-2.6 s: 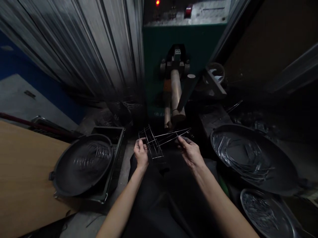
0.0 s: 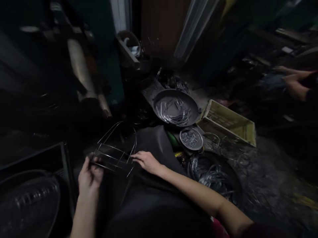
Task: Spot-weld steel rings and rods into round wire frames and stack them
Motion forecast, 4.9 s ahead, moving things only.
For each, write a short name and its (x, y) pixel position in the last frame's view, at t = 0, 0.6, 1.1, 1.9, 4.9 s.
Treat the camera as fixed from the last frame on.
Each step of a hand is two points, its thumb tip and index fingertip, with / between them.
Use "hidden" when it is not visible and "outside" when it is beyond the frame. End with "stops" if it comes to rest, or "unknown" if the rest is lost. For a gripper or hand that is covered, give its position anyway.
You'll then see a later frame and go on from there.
round wire basket frame with handle: (113, 156) (108, 147) (98, 151) (88, 148) hidden
left hand: (89, 157)/(93, 155) (84, 151)/(93, 152) (72, 159)/(82, 158) (64, 156)/(77, 156) outside
right hand: (137, 156)/(133, 155) (186, 142)/(186, 145) unknown

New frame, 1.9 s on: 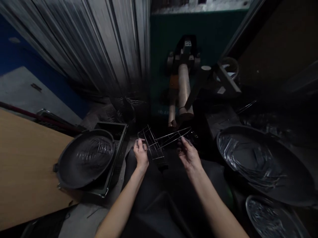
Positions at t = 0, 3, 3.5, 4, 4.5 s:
round wire ring frame: hidden (84, 166) (92, 159) (104, 148) (184, 171)
left hand: (140, 138)/(143, 142) (29, 224)/(37, 215) unknown

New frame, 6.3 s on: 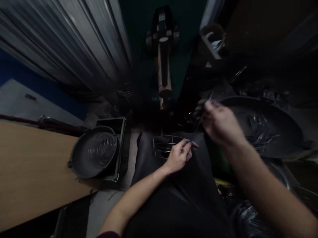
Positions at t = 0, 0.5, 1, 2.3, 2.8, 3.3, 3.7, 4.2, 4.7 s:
round wire ring frame: (168, 146) (173, 143) (170, 128) (166, 119) (164, 119) (166, 120) stops
U-shaped steel rod: (204, 110) (175, 122) (171, 115) (172, 114) (171, 112) (169, 111) (169, 111) (169, 111) hidden
U-shaped steel rod: hidden hidden hidden hidden hidden hidden (275, 118) (248, 77) (178, 100)
left hand: (192, 143)/(197, 146) (166, 143)/(160, 128) (164, 128)/(157, 112) (161, 119)/(154, 105) (160, 118)/(155, 104) (142, 142)/(136, 135) (199, 147)/(205, 139) (211, 136)/(214, 143) (156, 122)/(152, 102)
right hand: (206, 102)/(204, 109) (169, 114)/(171, 115) (164, 100)/(169, 102) (162, 97)/(167, 98) unknown

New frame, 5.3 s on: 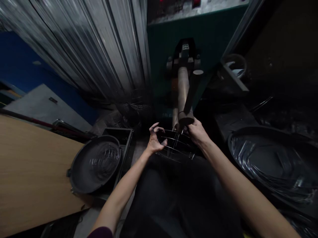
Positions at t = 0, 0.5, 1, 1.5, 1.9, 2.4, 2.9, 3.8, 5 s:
round wire ring frame: (178, 145) (177, 144) (175, 144) (181, 158) (203, 217) (184, 202) (189, 203) (181, 197) (181, 197)
U-shaped steel rod: (179, 134) (180, 137) (184, 137) (194, 135) (202, 151) (188, 157) (185, 152) (185, 157) (191, 157)
right hand: (182, 118)/(185, 119) (181, 117)/(184, 120) (181, 117)/(183, 119) (192, 119)/(194, 122) (219, 170)/(221, 171) (198, 160)/(194, 160) (192, 158)/(189, 155) (182, 194)/(179, 192) (181, 190)/(180, 194)

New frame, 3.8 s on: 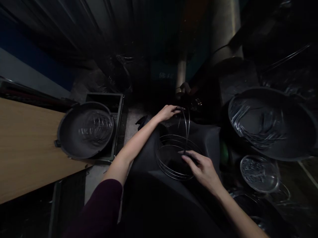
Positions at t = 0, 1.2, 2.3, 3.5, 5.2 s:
round wire ring frame: (178, 156) (178, 156) (194, 144) (188, 108) (175, 106)
U-shaped steel rod: (188, 122) (195, 121) (217, 106) hidden hidden
left hand: (180, 112)/(184, 110) (179, 113)/(182, 110) (174, 140)/(180, 124) (174, 103)/(169, 83) (163, 99)/(157, 78)
right hand: (184, 156)/(180, 154) (186, 154)/(182, 156) (204, 114)/(201, 111) (197, 75)/(204, 77) (191, 69)/(194, 75)

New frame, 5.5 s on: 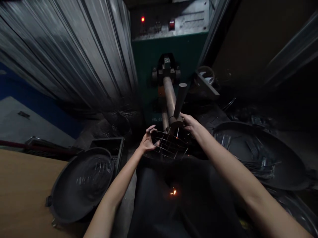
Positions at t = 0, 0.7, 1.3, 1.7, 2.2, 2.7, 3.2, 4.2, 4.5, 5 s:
round wire ring frame: (170, 143) (188, 165) outside outside outside outside outside outside (202, 237) (202, 219)
U-shaped steel rod: hidden (192, 143) (198, 165) (197, 167) (191, 171) (192, 171) (194, 172) (193, 163) (183, 162) (190, 163)
left hand: (160, 142)/(154, 126) (183, 157)/(183, 167) (178, 174)/(178, 163) (179, 175)/(181, 175) (178, 179)/(177, 181) (179, 177)/(181, 170) (178, 178)/(181, 172) (177, 166)/(185, 160) (172, 165)/(180, 160) (173, 167)/(183, 161)
right hand: (174, 112)/(179, 117) (208, 160)/(199, 152) (227, 190)/(218, 185) (223, 190)/(222, 188) (218, 189)/(217, 183) (211, 182)/(205, 172) (216, 185)/(207, 175) (210, 176)/(199, 163) (198, 170)/(188, 159) (204, 173)/(194, 162)

